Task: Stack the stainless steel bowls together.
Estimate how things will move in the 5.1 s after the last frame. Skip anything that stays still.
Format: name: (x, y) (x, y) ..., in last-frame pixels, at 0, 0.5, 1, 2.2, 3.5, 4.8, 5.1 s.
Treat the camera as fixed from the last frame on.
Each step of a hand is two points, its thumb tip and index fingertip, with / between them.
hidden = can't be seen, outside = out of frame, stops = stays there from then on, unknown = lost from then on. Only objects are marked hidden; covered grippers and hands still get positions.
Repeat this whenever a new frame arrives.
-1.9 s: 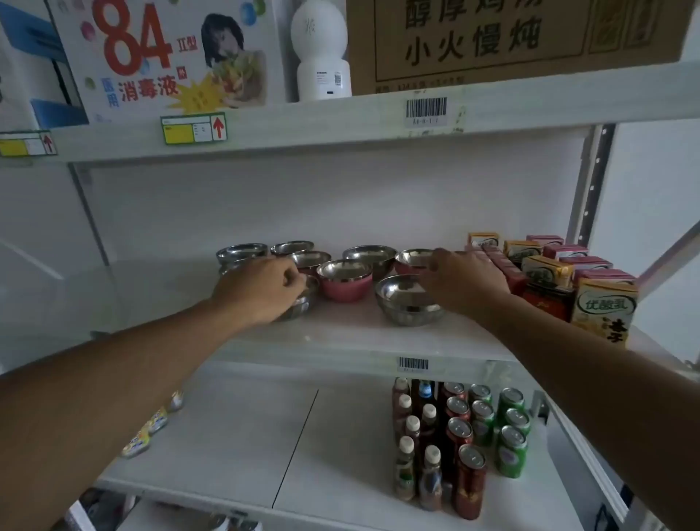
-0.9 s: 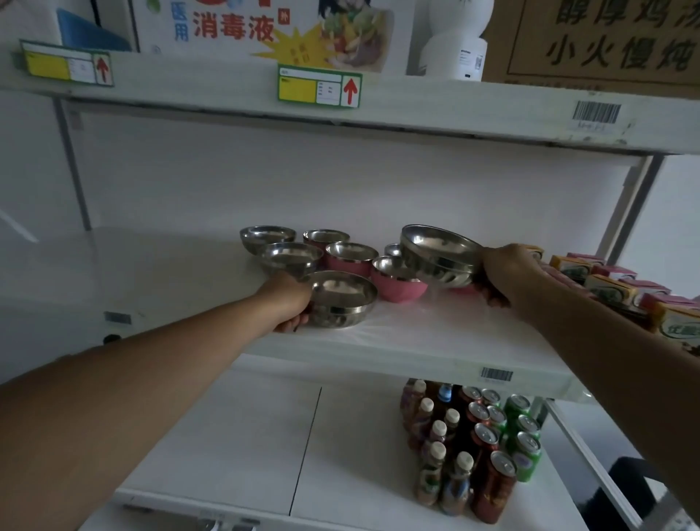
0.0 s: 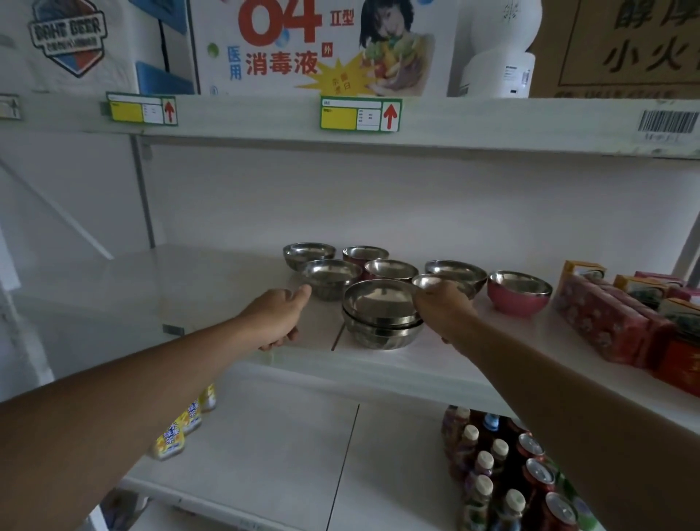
stainless steel bowl: (331, 278) (331, 278) (331, 278) (333, 278) (254, 260) (249, 262) (262, 270)
stainless steel bowl: (307, 255) (307, 255) (307, 255) (307, 255) (307, 255) (321, 247) (340, 247)
left hand: (305, 285)/(300, 310) (313, 304)/(300, 313) (322, 292)/(309, 305) (311, 272)/(305, 287) (219, 260)/(227, 268) (216, 261)/(220, 273) (226, 271)/(231, 282)
right hand: (412, 289)/(416, 301) (464, 330)/(462, 347) (439, 302)/(432, 306) (403, 252)/(398, 255) (325, 240)/(325, 242) (341, 241)/(344, 247) (367, 242)/(368, 250)

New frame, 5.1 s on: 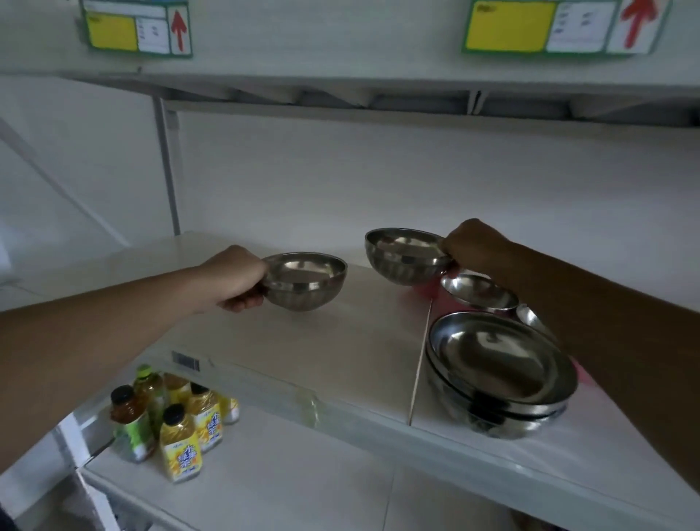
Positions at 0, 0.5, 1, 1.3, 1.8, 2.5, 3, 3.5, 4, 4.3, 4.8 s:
stainless steel bowl: (494, 414) (494, 414) (494, 414) (494, 414) (494, 414) (494, 414) (494, 414) (494, 414) (449, 380) (340, 349) (256, 334)
stainless steel bowl: (501, 363) (501, 363) (501, 363) (501, 363) (501, 363) (501, 363) (501, 363) (501, 363) (451, 354) (344, 325) (258, 314)
stainless steel bowl: (303, 280) (405, 263) (505, 345) (497, 356) (497, 356) (497, 356) (497, 356) (497, 356) (455, 332) (346, 304) (259, 295)
stainless steel bowl: (408, 255) (568, 254) outside (603, 269) (498, 322) (502, 322) (502, 322) (502, 322) (461, 296) (351, 273) (260, 266)
left hand: (258, 278)/(263, 293) (337, 259)/(342, 275) (448, 307)/(436, 328) (458, 277)/(418, 327) (392, 289)/(367, 324) (421, 395)/(397, 344) (460, 442)/(406, 355) (488, 438)/(414, 329) (436, 394)/(409, 339) (327, 361)/(317, 315) (231, 345)/(233, 310)
right hand: (446, 251)/(446, 262) (613, 263)/(624, 285) outside (676, 278)/(678, 304) (559, 321)/(558, 331) (622, 399)/(607, 339) (604, 454)/(589, 394) (563, 458)/(570, 408) (479, 417)/(485, 372) (364, 378)/(370, 336) (257, 360)/(307, 316)

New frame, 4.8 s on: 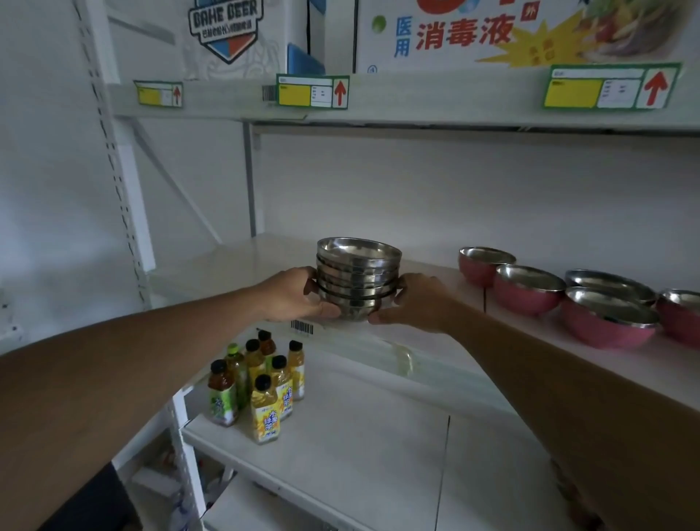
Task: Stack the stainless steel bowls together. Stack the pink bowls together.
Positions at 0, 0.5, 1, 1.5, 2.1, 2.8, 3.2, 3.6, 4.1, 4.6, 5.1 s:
pink bowl: (527, 289) (527, 289) (527, 289) (527, 289) (527, 289) (535, 289) (570, 315) (620, 347) (616, 361) stops
pink bowl: (608, 317) (608, 317) (608, 317) (608, 317) (608, 317) (647, 321) outside (689, 268) (625, 320) stops
left hand: (344, 311)/(334, 290) (347, 336)/(322, 306) (594, 412)/(545, 367) (661, 390)/(617, 360) (533, 290)/(498, 308) (516, 276)/(509, 281) (540, 292)/(537, 312) (579, 298)/(559, 345) (526, 285)/(492, 324) (519, 310)/(500, 298) (548, 342)/(517, 329)
right hand: (365, 322)/(390, 295) (424, 340)/(439, 307) (693, 437)/(682, 398) outside (668, 307)/(666, 325) (690, 309)/(683, 337) outside outside (677, 315)/(676, 338) outside/(691, 324) outside

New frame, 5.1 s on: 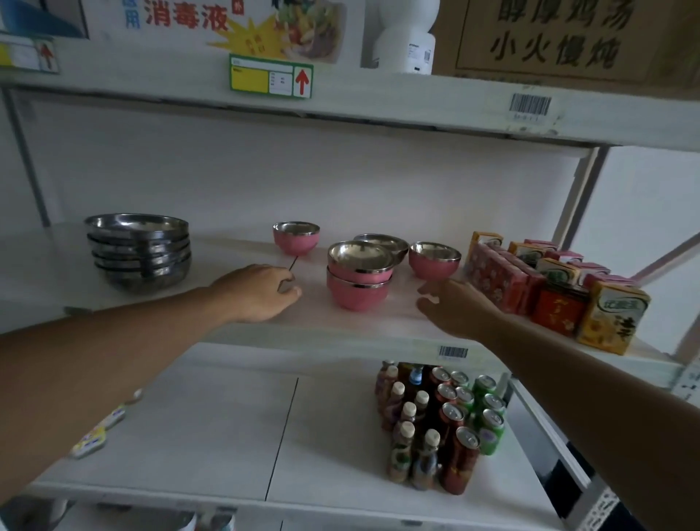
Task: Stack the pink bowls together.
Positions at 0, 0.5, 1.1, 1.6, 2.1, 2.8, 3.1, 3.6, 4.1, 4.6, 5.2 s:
pink bowl: (295, 238) (295, 238) (295, 238) (295, 238) (300, 237) (297, 231) (291, 237) (286, 239) (367, 239) (362, 247) (363, 254)
pink bowl: (434, 261) (434, 261) (434, 261) (437, 259) (440, 258) (408, 238) (411, 240) (438, 272) (454, 255) (420, 205) (363, 231)
left hand: (300, 287)/(290, 282) (297, 296)/(287, 291) (314, 245)/(310, 247) (316, 231)/(302, 239) (285, 222)/(283, 244) (278, 224)/(278, 240) (267, 234)/(269, 247) (257, 238)/(264, 256) (338, 223)/(344, 233) (337, 227)/(327, 252) (293, 253)/(286, 271)
right hand: (417, 298)/(417, 287) (436, 307)/(431, 298) (437, 259)/(445, 278) unknown

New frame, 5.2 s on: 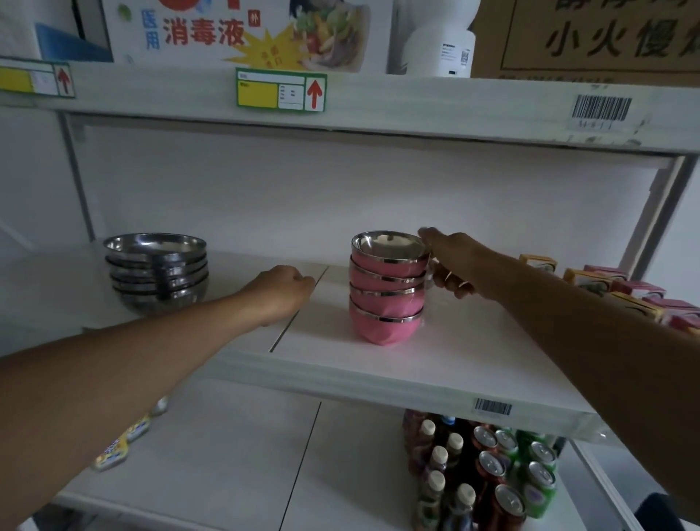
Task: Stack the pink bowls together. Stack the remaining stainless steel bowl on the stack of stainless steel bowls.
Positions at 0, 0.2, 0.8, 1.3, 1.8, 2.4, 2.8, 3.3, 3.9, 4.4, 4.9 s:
stainless steel bowl: (415, 270) (415, 270) (415, 270) (415, 270) (415, 270) (415, 270) (415, 270) (415, 270) (415, 270) (414, 270) (434, 270)
pink bowl: (386, 328) (386, 328) (380, 326) (307, 310) (297, 310) stops
pink bowl: (386, 304) (386, 304) (381, 301) (306, 285) (297, 285) (292, 282) stops
pink bowl: (387, 282) (387, 282) (381, 279) (305, 263) (295, 264) stops
pink bowl: (389, 254) (390, 252) (381, 251) (304, 236) (293, 238) stops
left hand: (308, 280)/(301, 299) (325, 298)/(321, 272) (374, 330)/(359, 301) (300, 312)/(291, 286) (289, 312)/(280, 290) (262, 315)/(251, 304) (288, 338)/(276, 338) (453, 364)/(429, 359) (413, 303)/(391, 314) (380, 286)/(366, 284) (381, 280)/(371, 279)
right hand: (426, 237)/(429, 269) (447, 262)/(445, 273) (391, 334)/(394, 314) (316, 315)/(327, 298) (306, 314)/(318, 300) (347, 325)/(356, 318) (394, 341)/(399, 328) (539, 369)/(528, 353) (474, 301)/(479, 312) (438, 261)/(453, 284) (460, 272)/(456, 288)

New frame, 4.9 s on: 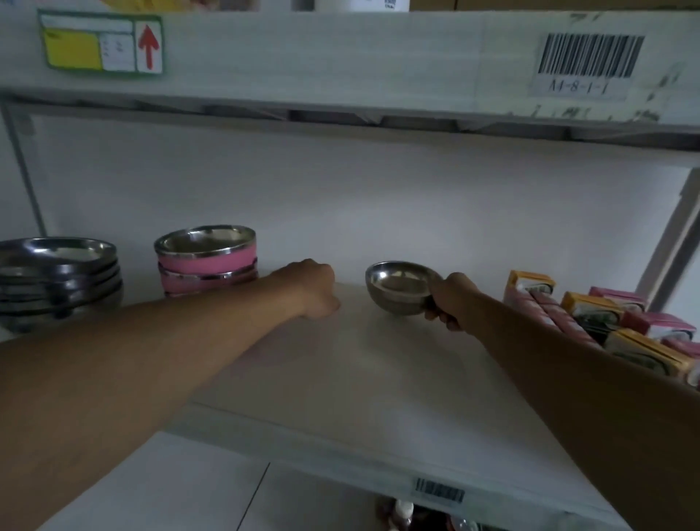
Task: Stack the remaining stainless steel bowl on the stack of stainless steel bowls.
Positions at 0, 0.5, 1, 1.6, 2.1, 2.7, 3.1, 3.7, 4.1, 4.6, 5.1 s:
stainless steel bowl: (60, 317) (60, 317) (60, 317) (60, 317) (60, 317) (60, 317) (60, 317) (60, 317) (49, 327) (44, 321) outside
stainless steel bowl: (57, 299) (57, 299) (57, 299) (57, 299) (57, 299) (57, 299) (57, 299) (57, 299) (42, 311) (37, 306) outside
stainless steel bowl: (55, 281) (55, 281) (55, 281) (55, 281) (55, 281) (55, 281) (55, 281) (55, 281) (39, 293) (34, 288) outside
stainless steel bowl: (51, 257) (51, 257) (51, 257) (51, 257) (51, 257) (51, 257) (51, 257) (51, 257) (33, 275) (28, 270) outside
stainless steel bowl: (402, 287) (422, 312) (297, 370) outside (11, 219) (68, 222) (79, 246) (87, 246) (58, 246) (49, 242) outside
left hand: (331, 299)/(322, 298) (343, 343)/(329, 329) outside/(73, 529) outside outside outside outside/(10, 265) outside/(43, 288) outside/(39, 277) outside/(31, 293) outside
right hand: (435, 290)/(429, 309) (462, 306)/(457, 339) (357, 371)/(351, 414) (18, 377)/outside (45, 211)/(34, 249) (95, 219)/(80, 236) (101, 238)/(99, 250) (108, 306)/(139, 284) (25, 338)/(122, 292) (26, 328)/(92, 296) outside/(22, 282)

